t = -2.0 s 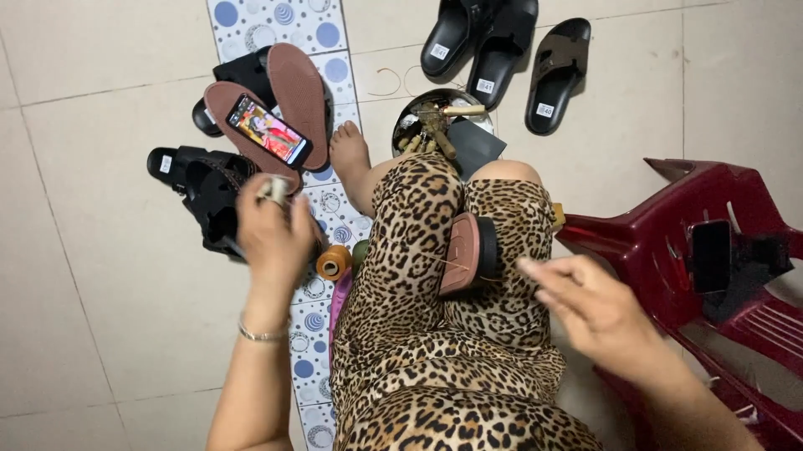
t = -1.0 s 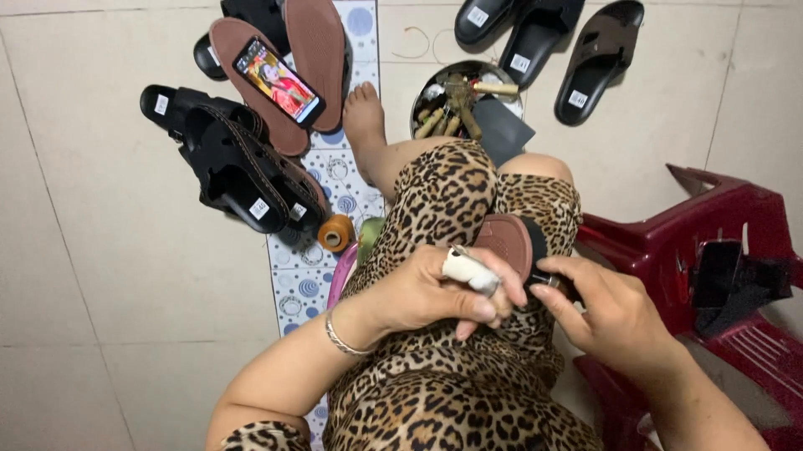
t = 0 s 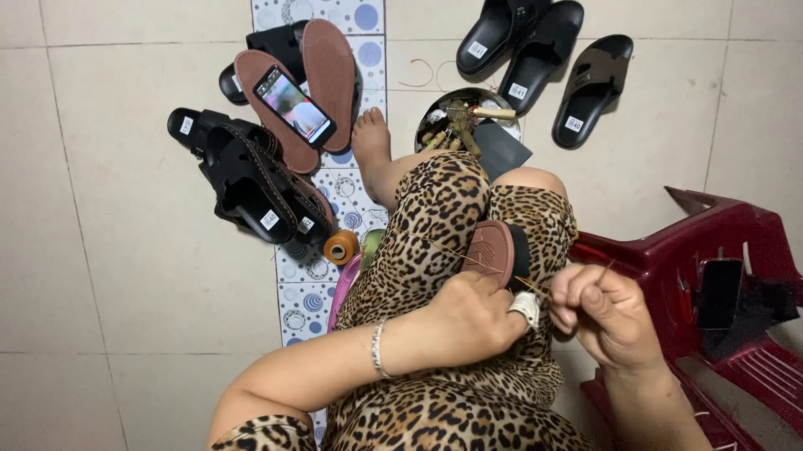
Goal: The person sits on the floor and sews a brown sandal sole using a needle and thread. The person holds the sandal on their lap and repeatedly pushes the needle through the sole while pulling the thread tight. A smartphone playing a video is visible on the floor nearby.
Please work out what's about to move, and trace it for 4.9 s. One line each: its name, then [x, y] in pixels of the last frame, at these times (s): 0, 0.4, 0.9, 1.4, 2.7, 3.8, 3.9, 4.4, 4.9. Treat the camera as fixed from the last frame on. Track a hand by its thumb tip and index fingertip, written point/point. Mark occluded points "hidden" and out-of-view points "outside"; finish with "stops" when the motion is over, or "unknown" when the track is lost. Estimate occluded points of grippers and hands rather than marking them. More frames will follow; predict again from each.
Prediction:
black sandal with brown sole: [497, 254] [497, 254] [497, 254] [497, 254] [508, 240] [489, 254] stops
sewing awl needle: [595, 283] [526, 312] hidden hidden hidden [602, 300] [621, 294] [666, 307] [610, 289]
orange thread: [532, 287] [470, 260] [602, 284] [522, 277] [500, 243] [535, 270] [531, 270] [533, 279] [515, 267]
left hand: [508, 306]/[496, 323] [520, 372]/[485, 367] [471, 297]/[456, 309] [428, 95]/[453, 96] [513, 264]/[492, 225] [480, 296]/[494, 283] [463, 304]/[481, 285] [542, 331]/[552, 309] [517, 299]/[525, 289]
right hand: [583, 294]/[573, 307] [503, 309]/[491, 294] unknown

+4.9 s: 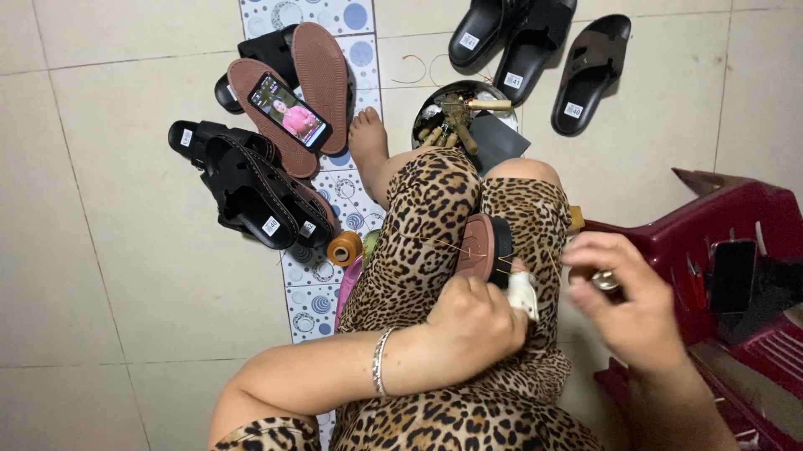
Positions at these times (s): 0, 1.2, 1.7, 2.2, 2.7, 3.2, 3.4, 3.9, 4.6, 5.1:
sewing awl needle: [605, 281] hidden hidden hidden [704, 296] [536, 300] [536, 297] [526, 288] [572, 305] [582, 313]
orange thread: [507, 263] [525, 261] [457, 224] [585, 271] [617, 295] [472, 290] [472, 290] [480, 285] [511, 290] [510, 290]
left hand: [512, 295]/[519, 285] [483, 277]/[504, 282] [379, 88]/[412, 94] [399, 231]/[397, 176] [480, 308]/[472, 248] [471, 318]/[488, 236] [480, 314]/[495, 237] [457, 320]/[475, 300] [481, 338]/[457, 347] [483, 351]/[473, 356]
right hand: [573, 291]/[568, 273] [673, 227]/[678, 207] [560, 237]/[549, 274] [705, 265]/[724, 254] [689, 296]/[706, 269] [548, 318]/[503, 293] [533, 312]/[502, 292] [513, 302]/[517, 272] [554, 312]/[540, 295] [544, 308]/[537, 299]

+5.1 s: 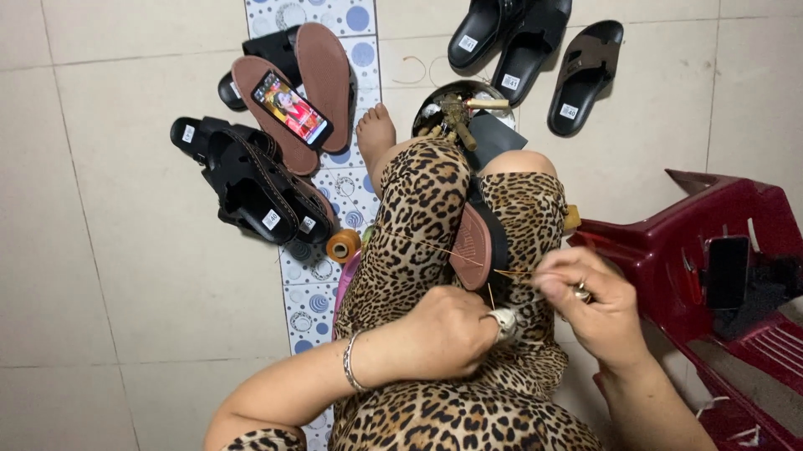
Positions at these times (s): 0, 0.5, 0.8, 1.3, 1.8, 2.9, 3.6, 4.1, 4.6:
black sandal with brown sole: [477, 242] [477, 242] [477, 242] [477, 242] [477, 242] [477, 242] [483, 239] [488, 230] [485, 239]
sewing awl needle: [582, 292] [698, 304] [666, 305] [606, 308] [536, 311] hidden [542, 263] [510, 257] [521, 270]
orange thread: [512, 272] [520, 281] [542, 292] [505, 273] [461, 259] [472, 249] [476, 248] [476, 248] [489, 261]
left hand: [485, 333]/[475, 338] [499, 352]/[468, 348] [471, 352]/[442, 351] [494, 375]/[451, 366] [507, 378]/[482, 380] [377, 93]/[406, 95] [475, 264]/[478, 208] [486, 265]/[478, 219] [459, 297]/[486, 272]
right hand: [545, 288]/[538, 280] [660, 283]/[667, 262] [741, 264]/[735, 255] [576, 290]/[566, 297] [500, 312]/[488, 293] [544, 268]/[515, 291] [540, 284]/[517, 255] [507, 263]/[507, 256] [531, 287]/[520, 259]

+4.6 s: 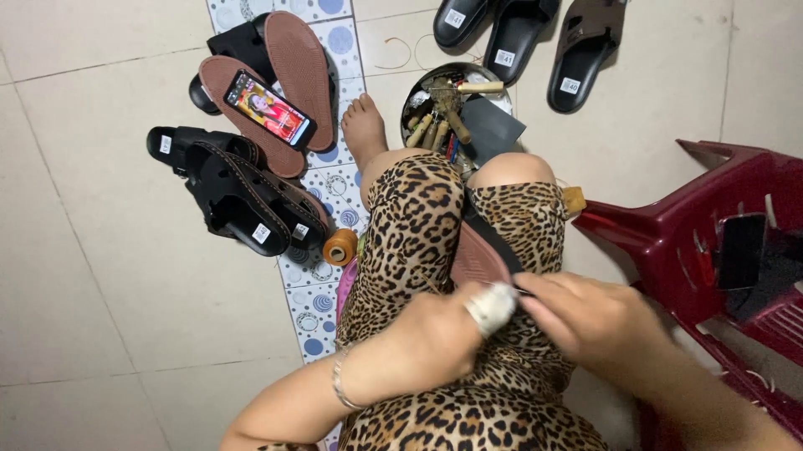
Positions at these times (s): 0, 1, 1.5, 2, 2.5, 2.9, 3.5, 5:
black sandal with brown sole: [484, 254] [472, 227] [480, 236] [480, 236] [483, 227] [478, 220] [485, 231] [488, 210]
sewing awl needle: [523, 293] [613, 341] [618, 321] [573, 322] [572, 356] hidden hidden hidden
orange thread: [487, 296] [518, 325] [523, 310] [502, 317] [513, 327] [525, 323] [510, 310] hidden
left hand: [459, 321]/[486, 293] [485, 297]/[486, 279] [459, 326]/[451, 271] [456, 361]/[452, 320] [490, 324]/[495, 260] [477, 293]/[504, 269] [460, 383]/[472, 391] [502, 318]/[496, 255]
right hand: [535, 311]/[522, 282] [576, 355]/[567, 340] [585, 327]/[579, 303] [530, 330]/[546, 283] [534, 342]/[530, 330] [530, 315]/[518, 303] outside/[797, 245] [525, 311]/[515, 301]

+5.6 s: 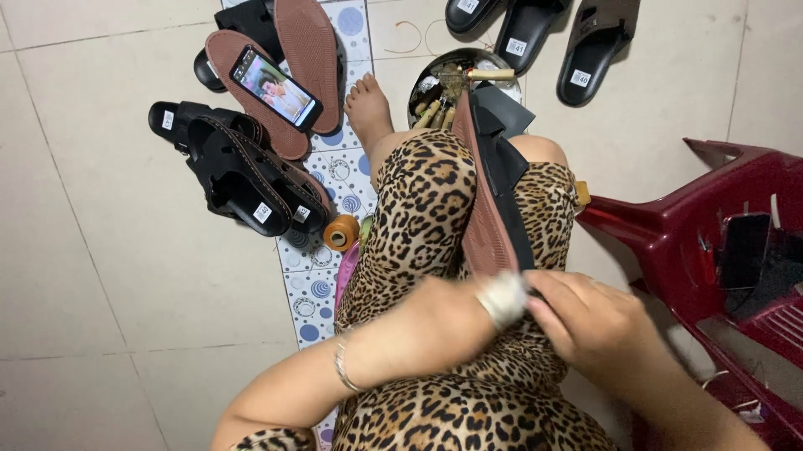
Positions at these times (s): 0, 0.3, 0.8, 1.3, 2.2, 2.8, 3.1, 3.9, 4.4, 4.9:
black sandal with brown sole: [493, 194] [495, 206] [482, 208] [486, 219] [494, 210] [499, 211] [499, 211] [509, 208] [500, 205] [499, 215]
sewing awl needle: [533, 294] [687, 335] [620, 344] [599, 322] [581, 296] hidden hidden [551, 304] [538, 298] [666, 337]
orange thread: hidden [544, 288] [515, 329] [499, 335] [513, 296] [508, 317] [437, 257] [486, 299] [505, 294] [558, 302]
left hand: [498, 319]/[513, 298] [498, 307]/[481, 216] [489, 318]/[480, 252] [450, 319]/[459, 289] [495, 318]/[492, 256] [474, 213]/[484, 200] [337, 120]/[371, 130] [497, 324]/[497, 239] [455, 333]/[469, 323] [457, 284]/[450, 265]
right hand: [532, 302]/[529, 279] [677, 346]/[660, 280] [583, 362]/[585, 350] [587, 329]/[565, 322] [551, 274]/[556, 276] [512, 352]/[501, 339] [569, 300]/[535, 335] [551, 331]/[516, 297] [527, 310]/[524, 285] [663, 349]/[648, 292]

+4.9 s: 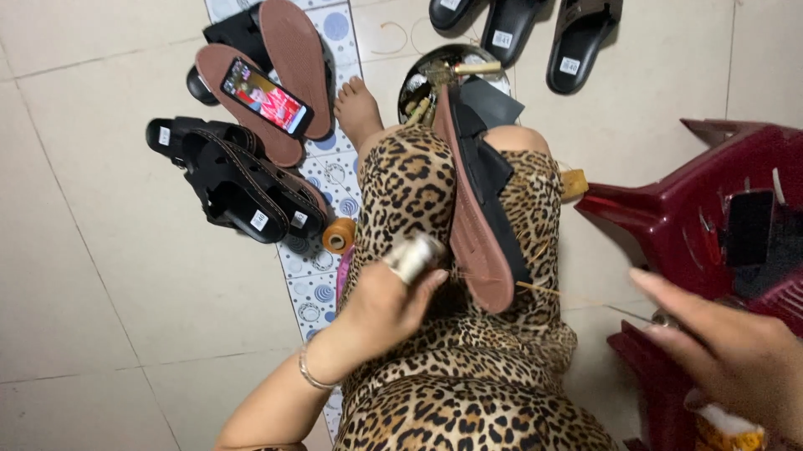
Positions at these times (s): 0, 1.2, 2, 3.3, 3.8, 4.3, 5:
sewing awl needle: [660, 321] hidden [656, 233] [526, 293] [579, 313] [527, 329] hidden
orange thread: [546, 291] [494, 298] [443, 286] hidden [493, 298] [494, 311] [480, 305]
left hand: [442, 278]/[434, 260] [439, 326]/[456, 333] [305, 175]/[304, 187] [472, 310]/[482, 299] [493, 328]/[454, 225] [491, 335]/[463, 262] [425, 320]/[451, 323]
right hand: [657, 332]/[639, 276] [615, 252]/[619, 233] [623, 227]/[640, 185] [546, 314]/[528, 292] [549, 321]/[538, 314] [535, 319]/[521, 313] [675, 233]/[682, 209]

